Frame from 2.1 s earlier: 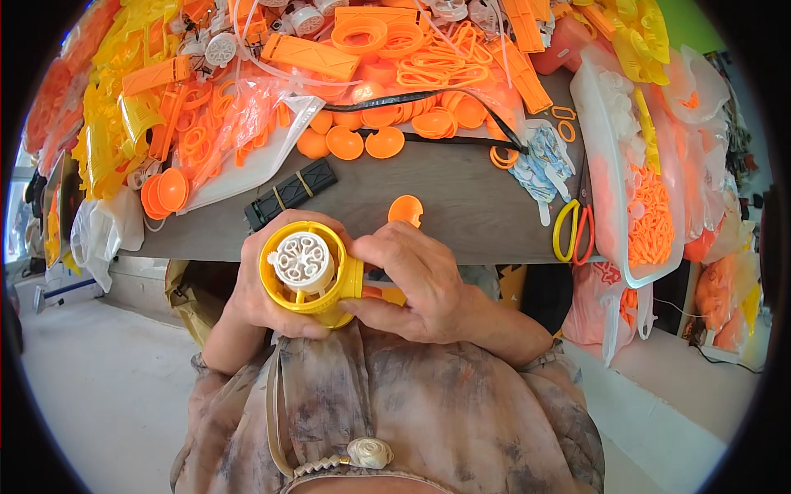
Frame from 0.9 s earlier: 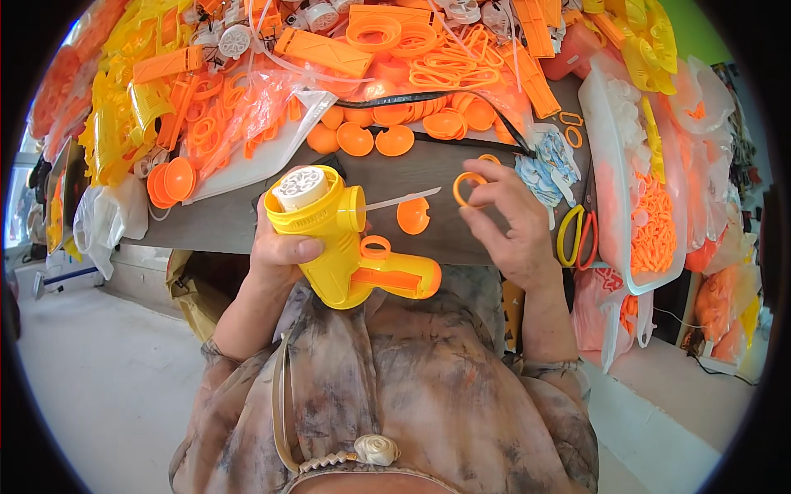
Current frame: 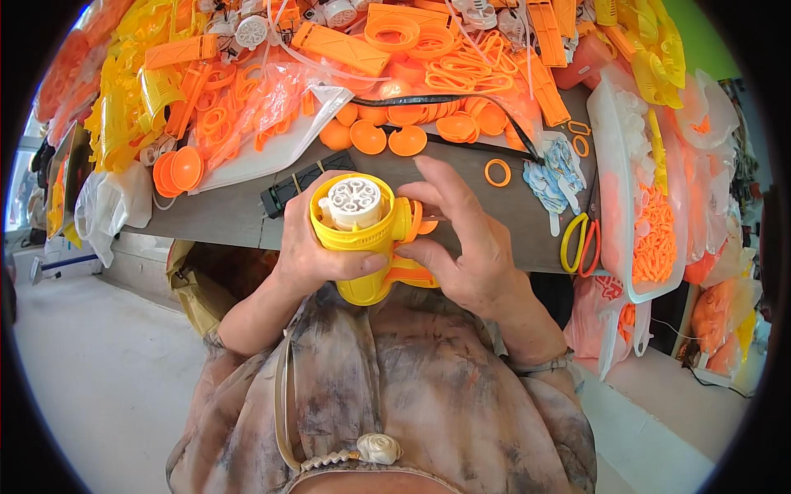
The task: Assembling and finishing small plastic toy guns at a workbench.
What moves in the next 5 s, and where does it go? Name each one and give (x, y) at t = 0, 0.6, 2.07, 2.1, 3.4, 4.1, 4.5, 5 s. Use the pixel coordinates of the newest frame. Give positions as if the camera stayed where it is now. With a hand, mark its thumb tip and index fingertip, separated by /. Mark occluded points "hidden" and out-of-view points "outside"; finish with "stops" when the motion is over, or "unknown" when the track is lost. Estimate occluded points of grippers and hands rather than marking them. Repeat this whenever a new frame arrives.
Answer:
yellow toy bubble gun: (361, 242) (369, 266) (319, 247) (324, 246) (365, 233) (385, 235) (396, 252) (400, 263)
small orange collar ring: (413, 221) (424, 265) (350, 226) (359, 225) (398, 216) (426, 238) (437, 268) (442, 279)
notched orange cup: (426, 222) (426, 222) (421, 192) (429, 183) (458, 160) stops
wide orange nozzle ring: (392, 32) (392, 32) (392, 32) (392, 32) (394, 32) (396, 185) (420, 209) (422, 222)
left hand: (379, 260)/(368, 187) (389, 313)/(379, 222) (304, 263)/(315, 192) (317, 266)/(324, 193) (373, 254)/(369, 170) (406, 265)/(407, 173) (415, 286)/(423, 204) (414, 296)/(427, 225)
right hand: (400, 253)/(420, 158) (416, 278)/(427, 239) (425, 222)/(428, 200) (433, 210)/(437, 189) (411, 42)/(402, 29) (425, 197)/(387, 150) (436, 254)/(398, 179) (445, 264)/(392, 195)

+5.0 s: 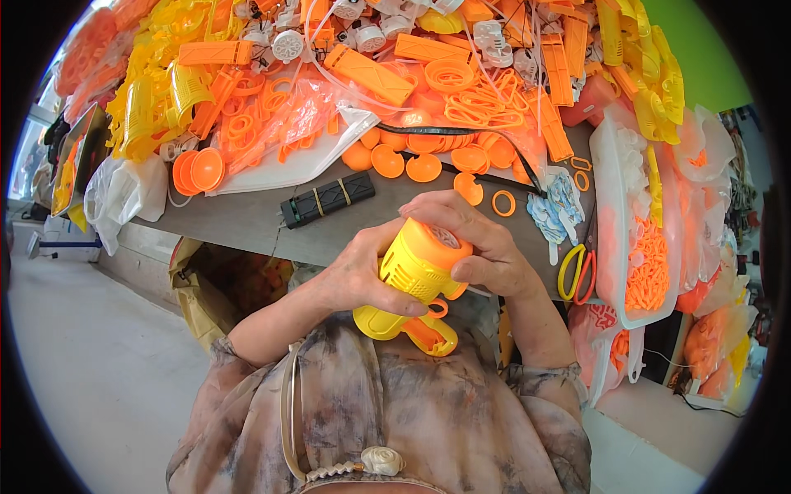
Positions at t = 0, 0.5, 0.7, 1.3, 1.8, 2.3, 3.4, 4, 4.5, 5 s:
yellow toy bubble gun: (413, 279) (410, 301) (412, 304) (406, 294) (404, 305) (414, 294) (418, 247) (426, 245) (421, 258) (419, 256)
small orange collar ring: (457, 290) (453, 306) (456, 312) (444, 297) (449, 296) (455, 296) (452, 293) (460, 282) (456, 291) (455, 289)
wide orange nozzle ring: (439, 241) (433, 265) (437, 272) (417, 256) (417, 275) (431, 268) (502, 250) (501, 240) (492, 252) (492, 248)
left hand: (424, 310)/(438, 246) (417, 326)/(434, 260) (417, 331)/(436, 262) (413, 320)/(424, 231) (412, 329)/(414, 244) (426, 328)/(429, 230) (395, 248)/(383, 209) (321, 151)/(318, 141) (310, 142)/(294, 131) (297, 150)/(279, 140)
right hand: (457, 280)/(410, 215) (458, 295)/(405, 247) (461, 305)/(411, 253) (428, 300)/(406, 245) (414, 310)/(428, 270) (444, 316)/(461, 244) (498, 263)/(478, 224) (509, 238)/(484, 217) (498, 248)/(477, 226) (496, 246)/(477, 223)

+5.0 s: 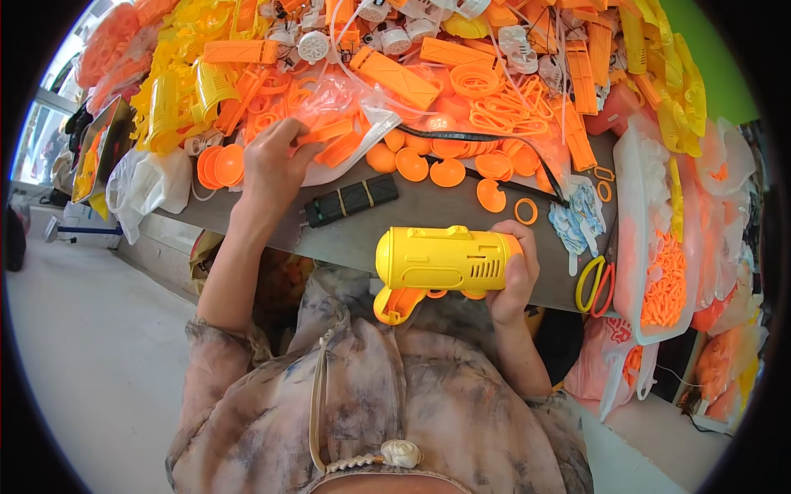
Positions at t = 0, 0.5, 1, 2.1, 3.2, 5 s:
yellow toy bubble gun: (440, 261) (433, 269) (445, 268) (445, 259) (462, 254) (418, 366)
small orange collar ring: (473, 295) (480, 295) (472, 295) (478, 303) (490, 291) hidden
wide orange nozzle ring: (512, 257) (500, 251) (495, 254) (528, 264) (531, 250) hidden
orange top rail strip: (324, 133) (409, 238) (438, 242) (450, 225) (465, 217) (429, 361)
round orange end cap: (229, 164) (229, 164) (229, 164) (229, 164) (236, 159) (358, 353)
left hand: (323, 150)/(306, 139) (402, 242)/(414, 228) (437, 270)/(438, 233) (430, 298)/(420, 211) (229, 147)/(219, 144) (422, 280)/(466, 298)
right hand: (517, 255)/(499, 230) (493, 258)/(483, 225) (491, 255)/(481, 231) (516, 275)/(512, 230) (532, 251)/(518, 225) (473, 402)/(481, 375)

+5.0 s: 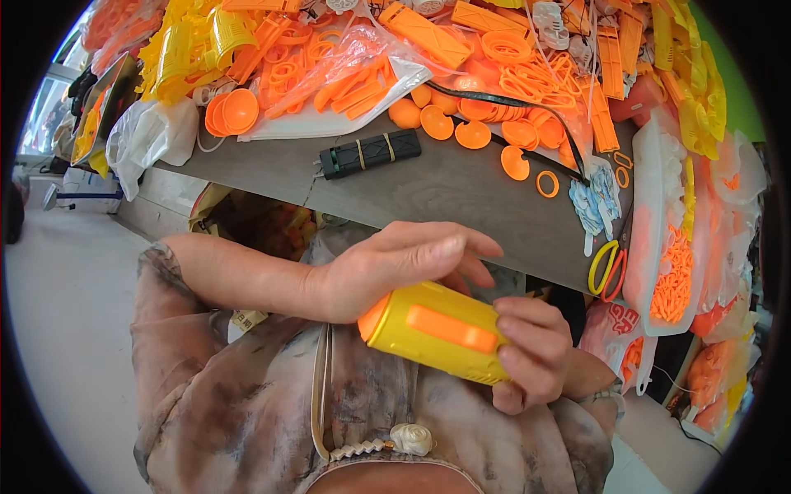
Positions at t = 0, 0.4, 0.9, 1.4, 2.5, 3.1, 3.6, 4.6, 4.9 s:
yellow toy bubble gun: (439, 333) (449, 256) (464, 203) (457, 206) (463, 207) (471, 187) (470, 185) (450, 187) (452, 185)
small orange collar ring: hidden hidden (493, 243) hidden (493, 245) (504, 222) (504, 221) hidden hidden
wide orange nozzle ring: hidden (540, 296) (529, 210) hidden (532, 218) (535, 193) (537, 192) hidden hidden
orange top rail strip: (451, 329) (463, 224) (474, 171) (469, 174) (469, 172) (467, 154) stops
round orange end cap: (373, 316) (383, 223) (402, 202) (415, 187) (411, 189) (419, 176) (416, 174) (418, 178) (424, 175)
orange oval trim frame: hidden hidden hidden hidden hidden (557, 101) (584, 118) (463, 177) (463, 178)
left hand: (454, 235)/(492, 263) (432, 129)/(487, 196) (449, 221)/(456, 159) (447, 223)/(442, 162) (443, 232)/(443, 165) (451, 203)/(441, 146) (448, 204)/(441, 150) (452, 213)/(446, 151) (445, 186)/(450, 153)
right hand: (492, 376)/(505, 347) (532, 309)/(528, 255) (522, 197)/(527, 185) (477, 236)/(521, 162) (522, 242)/(555, 196) (565, 112)/(565, 102) (594, 131)/(600, 127) (477, 173)/(481, 171) (475, 177)/(480, 175)

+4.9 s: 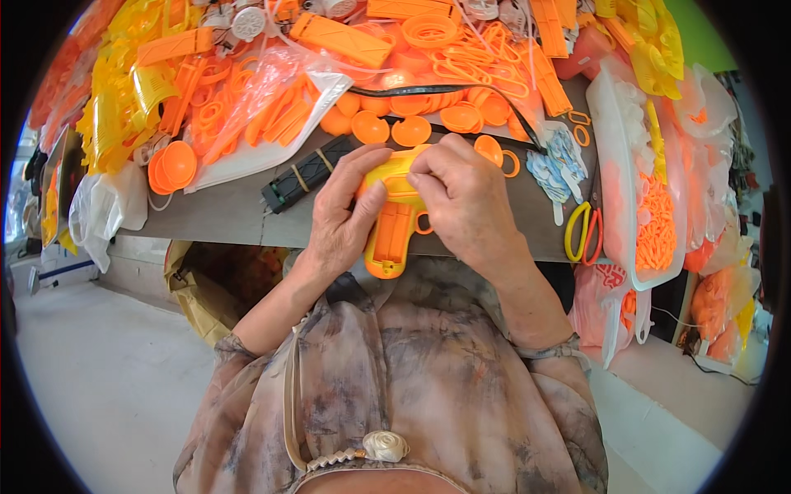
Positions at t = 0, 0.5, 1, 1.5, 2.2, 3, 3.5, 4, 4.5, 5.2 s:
blue oval logo sticker: hidden hidden (572, 192) (551, 174) (416, 266) (416, 188) (411, 195) stops
left hand: (388, 193)/(386, 157) (378, 185)/(380, 157) (359, 200)/(352, 153) (397, 211)/(396, 169) (422, 280)/(419, 276) (371, 220)/(384, 191) (374, 224)/(389, 194) stops
right hand: (416, 177)/(421, 175) (435, 185)/(439, 167) (571, 189)/(575, 180) (551, 177)/(546, 170) (444, 294)/(433, 277) (436, 199)/(438, 168) (422, 206)/(426, 175) (425, 207)/(427, 169) (428, 211)/(432, 174) (427, 228)/(433, 183)

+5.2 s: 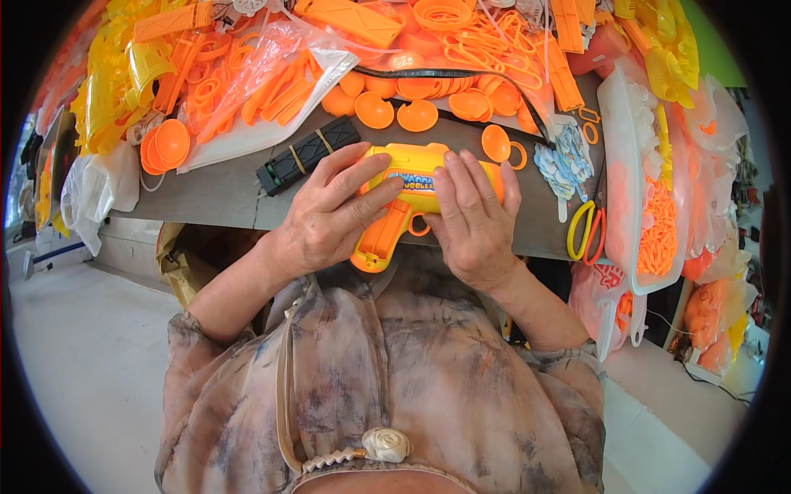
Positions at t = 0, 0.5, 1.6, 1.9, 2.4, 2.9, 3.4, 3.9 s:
yellow toy bubble gun: (413, 185) (437, 178) (428, 178) (426, 181) (428, 180) (427, 179) (427, 178) (440, 177)
wide orange nozzle ring: (497, 182) (521, 172) hidden hidden hidden hidden hidden hidden
round orange end cap: hidden (364, 177) (480, 170) (479, 171) (478, 173) (476, 175) (474, 174) (481, 172)
orange oval trim frame: (414, 183) (410, 167) hidden hidden hidden hidden hidden hidden
blue oval logo sticker: (415, 183) (406, 166) hidden hidden hidden hidden hidden hidden
orange oval trim frame: hidden hidden (559, 94) (451, 178) (438, 177) (434, 175) (432, 174) (447, 174)
white-backed oval logo sticker: (562, 210) (562, 210) (562, 210) (562, 210) (562, 210) (556, 206) (497, 230) (511, 214)
left hand: (377, 211)/(397, 183) (388, 199)/(371, 150) (403, 211)/(408, 162) (402, 209)/(405, 161) (400, 215)/(416, 180) (391, 209)/(401, 156) (390, 205)/(401, 155) (400, 213)/(410, 157)
right hand: (431, 217)/(441, 172) (496, 210)/(526, 139) (571, 88)/(570, 90) (485, 159)/(482, 159) (454, 173)/(458, 163) (554, 215)/(566, 209) (503, 254)/(512, 233) (543, 222)/(543, 223)

